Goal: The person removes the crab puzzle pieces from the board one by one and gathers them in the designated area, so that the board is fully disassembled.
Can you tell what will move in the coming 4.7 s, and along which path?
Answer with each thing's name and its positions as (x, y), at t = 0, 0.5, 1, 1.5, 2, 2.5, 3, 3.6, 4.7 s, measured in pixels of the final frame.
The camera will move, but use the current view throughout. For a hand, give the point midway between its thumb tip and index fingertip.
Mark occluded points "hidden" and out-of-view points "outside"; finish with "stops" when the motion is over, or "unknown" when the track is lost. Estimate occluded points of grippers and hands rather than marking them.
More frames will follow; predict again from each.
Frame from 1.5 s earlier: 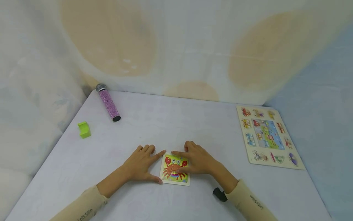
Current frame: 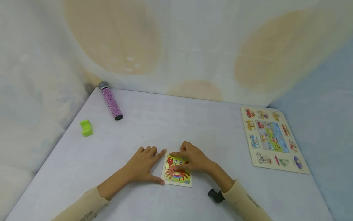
yellow puzzle piece with red crab claw: (170, 160) (170, 161) (170, 161) (170, 162) (168, 164) (168, 165) (170, 166) (177, 158) (199, 125)
right hand: (173, 162) (172, 160) (169, 163) (168, 162) (171, 163) (168, 165) (169, 166) (178, 158) (201, 126)

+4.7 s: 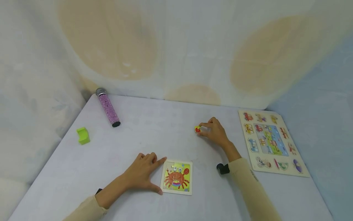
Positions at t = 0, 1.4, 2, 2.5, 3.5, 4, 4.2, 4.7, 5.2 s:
right hand: (200, 130) (182, 170) (181, 170) (180, 170) (173, 171) (174, 171) (175, 171) (176, 166) (179, 169)

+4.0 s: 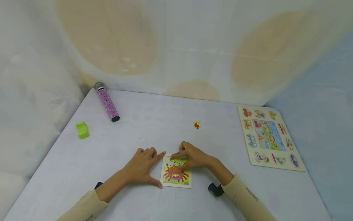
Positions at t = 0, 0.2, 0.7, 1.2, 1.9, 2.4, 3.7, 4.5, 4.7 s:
yellow puzzle piece with crab eyes: (177, 162) (177, 162) (177, 162) (178, 163) (186, 155) (203, 140) (207, 125) stops
right hand: (174, 166) (174, 165) (175, 161) (179, 164) (187, 156) (205, 141) (202, 135) (191, 167) (190, 167)

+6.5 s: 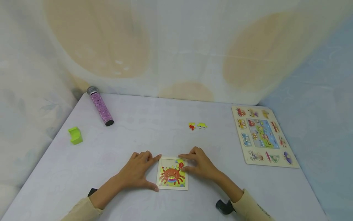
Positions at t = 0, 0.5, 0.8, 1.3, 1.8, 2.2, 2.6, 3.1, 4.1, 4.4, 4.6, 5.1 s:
yellow puzzle piece with red crab claw: (180, 164) (181, 163) (181, 163) (189, 158) (206, 144) (214, 133) (215, 130) stops
right hand: (181, 163) (181, 163) (180, 163) (189, 159) (207, 144) (215, 134) (216, 130) (215, 128) (178, 164) (171, 171) (168, 173) (165, 172)

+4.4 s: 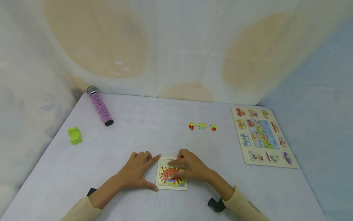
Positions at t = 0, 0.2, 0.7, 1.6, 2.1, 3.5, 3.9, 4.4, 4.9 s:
puzzle piece with crab legs and shoulder: (164, 172) (164, 172) (164, 172) (164, 171) (165, 172) (171, 167) (182, 156) (191, 144) (194, 138)
right hand: (171, 171) (167, 173) (164, 172) (165, 172) (165, 171) (172, 167) (183, 157) (193, 145) (195, 140)

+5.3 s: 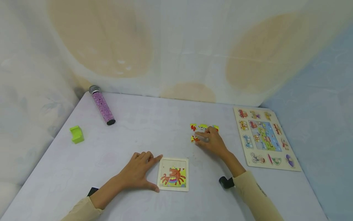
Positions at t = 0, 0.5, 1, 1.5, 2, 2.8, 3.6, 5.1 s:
left hand: (161, 172) (162, 172) (162, 172) (162, 172) (162, 172) (164, 174) (175, 174) (173, 172)
right hand: (196, 139) (177, 169) (175, 172) (175, 172) (175, 172) (177, 173) (181, 176) (181, 175)

